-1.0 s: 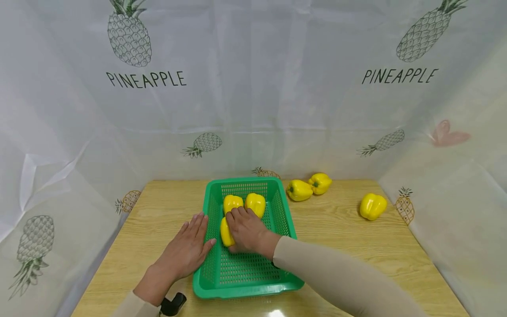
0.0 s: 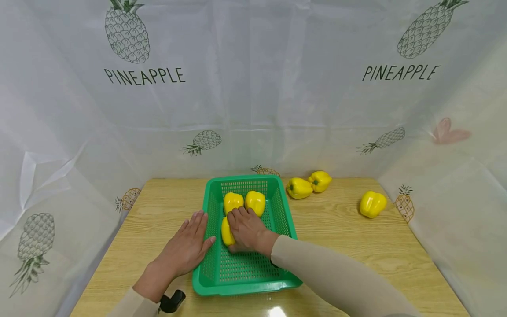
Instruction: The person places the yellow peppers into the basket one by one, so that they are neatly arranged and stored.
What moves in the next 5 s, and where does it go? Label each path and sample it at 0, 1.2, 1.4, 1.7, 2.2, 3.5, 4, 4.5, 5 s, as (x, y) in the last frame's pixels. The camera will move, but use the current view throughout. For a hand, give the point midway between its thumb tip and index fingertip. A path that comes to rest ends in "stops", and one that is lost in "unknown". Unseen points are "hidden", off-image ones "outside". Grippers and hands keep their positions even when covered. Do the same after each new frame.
right hand: (230, 237) (230, 238) (229, 238) (228, 236) (237, 210) (365, 195) (376, 203) (375, 205) (380, 208)

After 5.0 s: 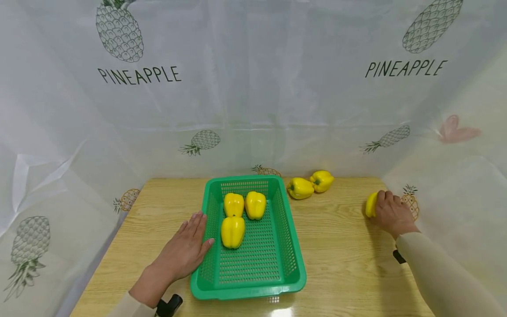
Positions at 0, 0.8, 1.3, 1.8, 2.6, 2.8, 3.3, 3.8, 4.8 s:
yellow bell pepper: (373, 205) (363, 202) (334, 194) (311, 185) (266, 201) (261, 207) (260, 220) (256, 229) (256, 231)
right hand: (384, 209) (370, 208) (341, 199) (315, 189) (269, 204) (263, 211) (264, 229) (259, 235) (258, 238)

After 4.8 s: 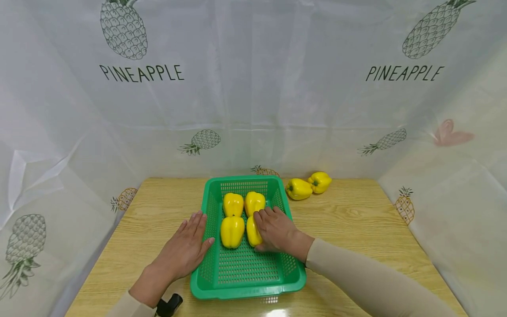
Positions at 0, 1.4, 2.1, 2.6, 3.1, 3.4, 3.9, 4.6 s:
yellow bell pepper: (299, 188) (299, 188) (299, 188) (299, 188) (296, 188) (295, 189) (301, 194) (315, 208)
right hand: (257, 238) (253, 232) (298, 188) (313, 191) (303, 190) (301, 189) (307, 193) (319, 210)

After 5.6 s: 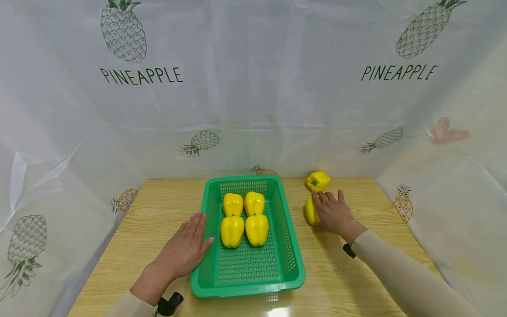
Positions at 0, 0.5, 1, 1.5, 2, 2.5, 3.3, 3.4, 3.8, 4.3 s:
yellow bell pepper: (314, 210) (315, 209) (314, 198) (308, 191) (282, 193) (245, 224) (231, 249) (230, 255) (227, 260) (226, 262)
right hand: (317, 213) (321, 215) (319, 202) (313, 193) (287, 197) (246, 228) (234, 255) (233, 259) (228, 268) (223, 266)

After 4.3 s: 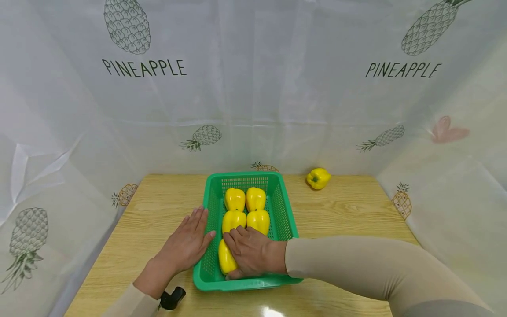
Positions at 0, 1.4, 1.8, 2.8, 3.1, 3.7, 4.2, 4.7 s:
right hand: (225, 261) (227, 259) (236, 233) (304, 177) (317, 176) (320, 177) (321, 178) (327, 182)

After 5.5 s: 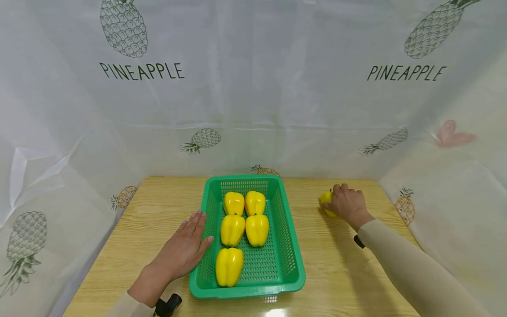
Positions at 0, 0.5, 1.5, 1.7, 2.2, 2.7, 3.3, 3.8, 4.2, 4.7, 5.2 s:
yellow bell pepper: (328, 203) (326, 208) (326, 209) (327, 207) (325, 204) (318, 201) (293, 201) (267, 232) (259, 254) (256, 258) (259, 264)
right hand: (335, 202) (330, 208) (333, 212) (335, 212) (331, 209) (323, 204) (297, 203) (269, 235) (261, 263) (258, 267) (258, 267)

